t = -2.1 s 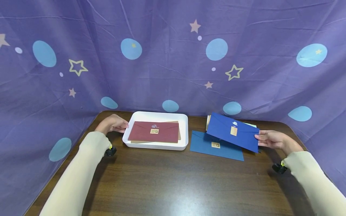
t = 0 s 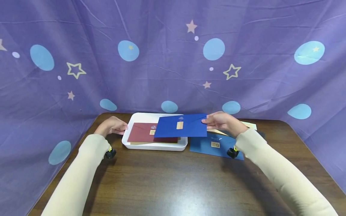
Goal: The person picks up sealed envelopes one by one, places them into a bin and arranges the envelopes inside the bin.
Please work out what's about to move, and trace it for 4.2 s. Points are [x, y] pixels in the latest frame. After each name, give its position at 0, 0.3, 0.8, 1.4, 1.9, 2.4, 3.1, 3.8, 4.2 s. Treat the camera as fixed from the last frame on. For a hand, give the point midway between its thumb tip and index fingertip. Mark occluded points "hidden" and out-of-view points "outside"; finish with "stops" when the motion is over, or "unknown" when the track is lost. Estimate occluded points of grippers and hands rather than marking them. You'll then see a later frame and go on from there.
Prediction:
royal blue envelope: [181, 126] [176, 127] [172, 129] [168, 130] [165, 127] [161, 126] [158, 125] [154, 126] [154, 128]
right hand: [201, 121] [197, 121] [189, 122] [189, 124] [184, 122] [178, 121] [175, 119] [174, 120] [172, 124]

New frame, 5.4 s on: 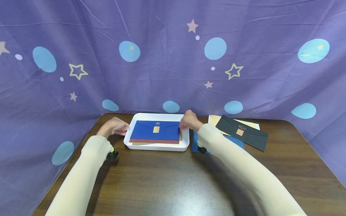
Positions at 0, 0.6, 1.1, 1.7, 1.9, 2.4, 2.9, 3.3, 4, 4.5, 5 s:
teal blue envelope with feather logo: [233, 142] [233, 142] [233, 142] [233, 142] [233, 142] [218, 146] [218, 147] [218, 145] [221, 146] [223, 139] [220, 141]
right hand: [177, 126] [185, 122] [198, 130] [213, 137] [217, 138] [220, 141] [221, 144] [221, 143] [221, 141] [225, 135] [228, 139]

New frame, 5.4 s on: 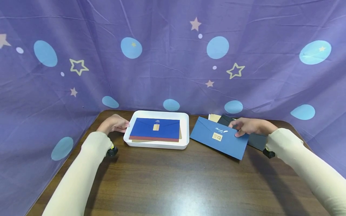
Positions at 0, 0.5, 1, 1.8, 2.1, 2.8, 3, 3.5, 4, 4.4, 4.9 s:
teal blue envelope with feather logo: [220, 137] [219, 131] [217, 124] [201, 120] [195, 121] [185, 127] [183, 128] [179, 129] [178, 131] [177, 129] [170, 127]
right hand: [227, 135] [228, 128] [225, 121] [211, 116] [204, 115] [193, 118] [190, 119] [187, 121] [191, 122] [192, 118] [186, 116]

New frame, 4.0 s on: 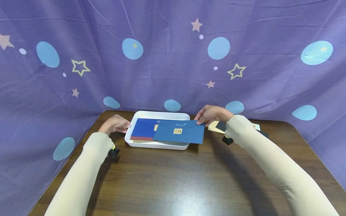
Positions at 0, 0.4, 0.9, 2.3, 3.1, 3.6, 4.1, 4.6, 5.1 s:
teal blue envelope with feather logo: [180, 131] [178, 129] [171, 127] [159, 128] [157, 129] [156, 130] stops
right hand: [192, 123] [193, 119] [187, 116] [175, 118] [174, 119] stops

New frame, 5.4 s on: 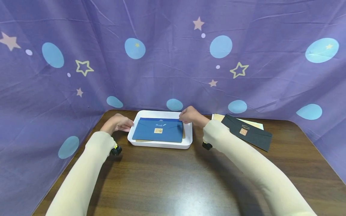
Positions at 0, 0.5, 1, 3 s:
right hand: [176, 119] [184, 113] [212, 111] [261, 137]

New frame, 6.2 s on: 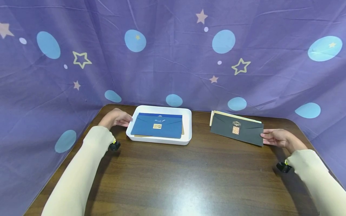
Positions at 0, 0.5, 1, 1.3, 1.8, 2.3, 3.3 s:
black envelope: hidden hidden hidden [218, 120] [203, 118] [196, 118] [181, 119]

